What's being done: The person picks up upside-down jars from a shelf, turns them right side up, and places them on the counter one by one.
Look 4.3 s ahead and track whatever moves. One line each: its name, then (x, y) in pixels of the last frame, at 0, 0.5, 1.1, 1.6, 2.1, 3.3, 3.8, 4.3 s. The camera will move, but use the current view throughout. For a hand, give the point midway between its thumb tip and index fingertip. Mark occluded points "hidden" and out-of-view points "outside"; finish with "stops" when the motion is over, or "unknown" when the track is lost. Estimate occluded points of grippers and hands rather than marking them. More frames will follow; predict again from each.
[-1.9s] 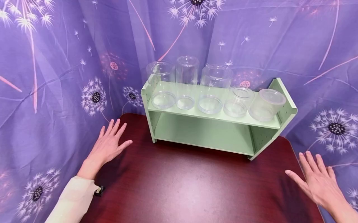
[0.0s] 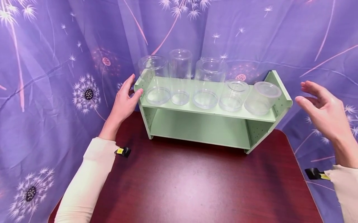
small frosted plastic jar: (262, 98) (262, 98) (262, 98) (262, 98) (262, 99) (289, 87) (304, 92) (304, 110)
right hand: (301, 91) (286, 90) (276, 88) (270, 91) (268, 92) (300, 81) (314, 88) (315, 107)

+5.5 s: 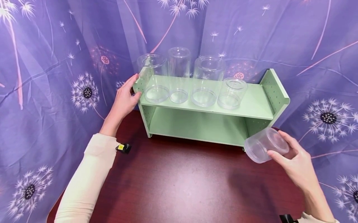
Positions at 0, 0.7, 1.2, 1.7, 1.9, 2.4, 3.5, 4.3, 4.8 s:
small frosted plastic jar: (266, 145) (244, 154) (233, 157) (225, 160) (222, 160) (213, 162) (203, 165) (199, 164) (190, 161)
left hand: (141, 83) (137, 85) (131, 101) (142, 124) (153, 133) (178, 151) (196, 166) (193, 163) (183, 159)
right hand: (275, 142) (252, 151) (242, 153) (233, 156) (230, 157) (221, 159) (212, 163) (218, 159) (248, 145)

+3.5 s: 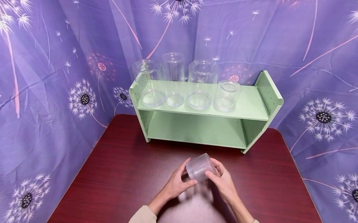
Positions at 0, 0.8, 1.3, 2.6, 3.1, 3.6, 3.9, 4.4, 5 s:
small frosted plastic jar: (201, 168) (196, 166) (188, 164) (161, 159) (147, 156) (143, 155) (142, 158) stops
left hand: (194, 169) (190, 165) (181, 162) (158, 155) (145, 151) (141, 151) (142, 153) (141, 155) (143, 156)
right hand: (210, 166) (215, 162) (244, 146) (285, 95) (280, 95) stops

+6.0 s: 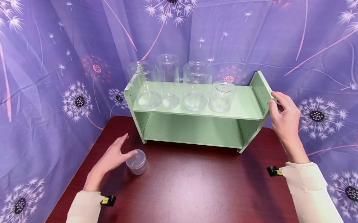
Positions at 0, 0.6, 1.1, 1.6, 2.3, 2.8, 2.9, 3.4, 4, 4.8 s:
large clear plastic jar: (145, 85) (145, 85) (145, 85) (145, 85) (146, 84) (145, 84) (144, 83) (138, 83) (131, 101) (147, 136)
left hand: (133, 142) (111, 100) (123, 78) (135, 71) (140, 70) (139, 69) (138, 68) (131, 68) (122, 89) (140, 125)

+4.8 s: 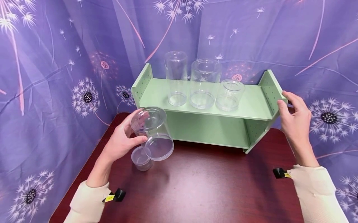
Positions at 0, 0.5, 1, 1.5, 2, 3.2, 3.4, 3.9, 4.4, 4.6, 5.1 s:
large clear plastic jar: (153, 133) (163, 140) (167, 145) (173, 147) (180, 151) (189, 153) (190, 154) (192, 155) (200, 154) (204, 154) (214, 156)
left hand: (147, 123) (154, 131) (155, 137) (160, 139) (166, 142) (173, 144) (174, 146) (176, 148) (178, 151) (174, 149) (156, 133)
right hand: (284, 96) (284, 96) (295, 104) (288, 129) (244, 151) (203, 164) (202, 164) (205, 164) (213, 160) (219, 159) (231, 159)

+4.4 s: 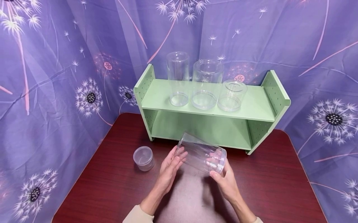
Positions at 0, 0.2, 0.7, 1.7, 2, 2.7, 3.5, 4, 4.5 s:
large clear plastic jar: (201, 155) (205, 154) (216, 157) (228, 159) (237, 160) (256, 160) (276, 161) (270, 169) (268, 173)
left hand: (180, 151) (175, 149) (157, 133) (130, 88) (138, 82) (144, 82) stops
right hand: (215, 161) (221, 160) (233, 160) (250, 159) (258, 160) (275, 158) (292, 159) (284, 166) (280, 170)

